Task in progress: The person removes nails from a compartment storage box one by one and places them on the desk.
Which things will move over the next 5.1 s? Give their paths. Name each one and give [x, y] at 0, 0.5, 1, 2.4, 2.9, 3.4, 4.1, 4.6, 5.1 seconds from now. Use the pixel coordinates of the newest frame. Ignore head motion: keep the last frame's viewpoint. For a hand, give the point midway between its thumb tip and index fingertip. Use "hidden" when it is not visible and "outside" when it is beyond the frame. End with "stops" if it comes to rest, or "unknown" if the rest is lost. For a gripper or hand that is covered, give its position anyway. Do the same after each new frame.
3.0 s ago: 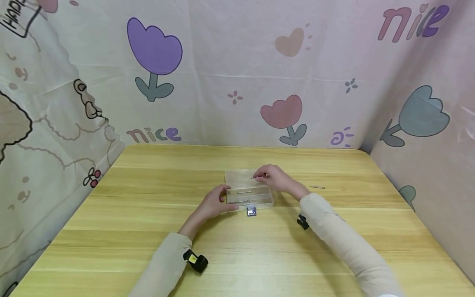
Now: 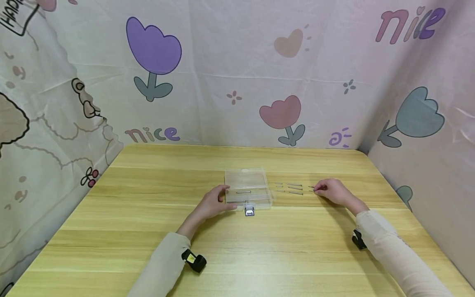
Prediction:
silver metal nail: [243, 192] [243, 192] [243, 192] [243, 192] [244, 193] [244, 194] [249, 195] [258, 184] [272, 182]
right hand: [312, 192] [313, 191] [306, 184] [246, 194] [245, 196] [244, 196] [246, 195] [252, 187] [267, 184]

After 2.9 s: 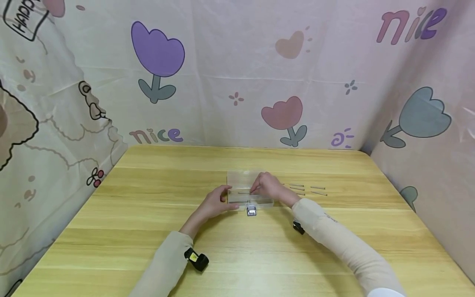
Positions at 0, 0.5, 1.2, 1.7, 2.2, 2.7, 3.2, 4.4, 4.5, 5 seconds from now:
silver metal nail: [246, 193] [246, 194] [251, 195] [259, 184] [274, 182] [292, 184] [313, 189] [321, 197] stops
right hand: [247, 196] [246, 196] [248, 195] [254, 187] [269, 184] [289, 187] [310, 191] [322, 201] stops

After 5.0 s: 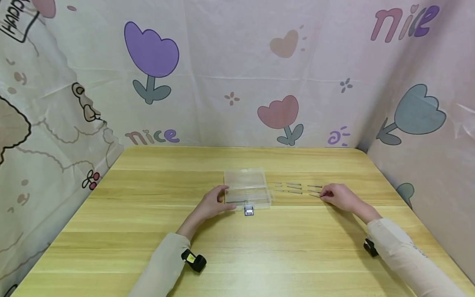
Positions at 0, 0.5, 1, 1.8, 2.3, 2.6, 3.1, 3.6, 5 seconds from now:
silver metal nail: [237, 201] [237, 201] [237, 201] [237, 201] [237, 201] [237, 201] [234, 202] [234, 202] [245, 187]
right hand: [318, 199] [318, 199] [316, 193] [259, 195] [235, 203] [232, 205] [229, 207] [228, 207] [241, 190]

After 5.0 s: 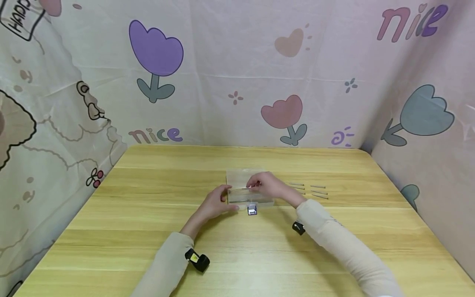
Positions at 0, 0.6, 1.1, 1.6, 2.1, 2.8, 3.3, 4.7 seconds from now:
silver metal nail: [248, 187] [279, 182] [304, 175] [324, 178] [335, 185] stops
right hand: [244, 190] [276, 184] [303, 177] [322, 181] [334, 187] [335, 189] [335, 189] [286, 182]

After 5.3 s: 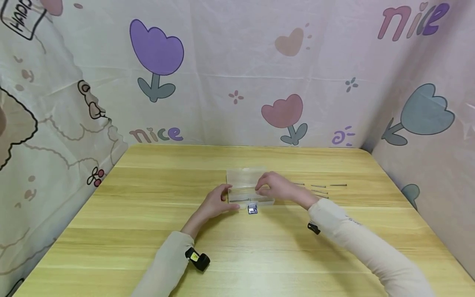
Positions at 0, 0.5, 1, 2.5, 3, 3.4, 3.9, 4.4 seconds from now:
silver metal nail: [238, 200] [238, 200] [236, 201] [236, 200] [236, 199] [235, 196] [238, 193] [248, 193]
right hand: [252, 194] [238, 199] [231, 203] [229, 205] [229, 206] [229, 204] [232, 196] [243, 195]

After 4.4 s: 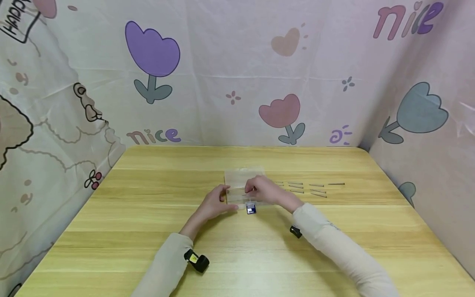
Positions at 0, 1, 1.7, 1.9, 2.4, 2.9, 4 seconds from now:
silver metal nail: [246, 194] [296, 184] [321, 185] [324, 186] [334, 189] stops
right hand: [242, 196] [294, 187] [319, 187] [322, 188] [331, 190] stops

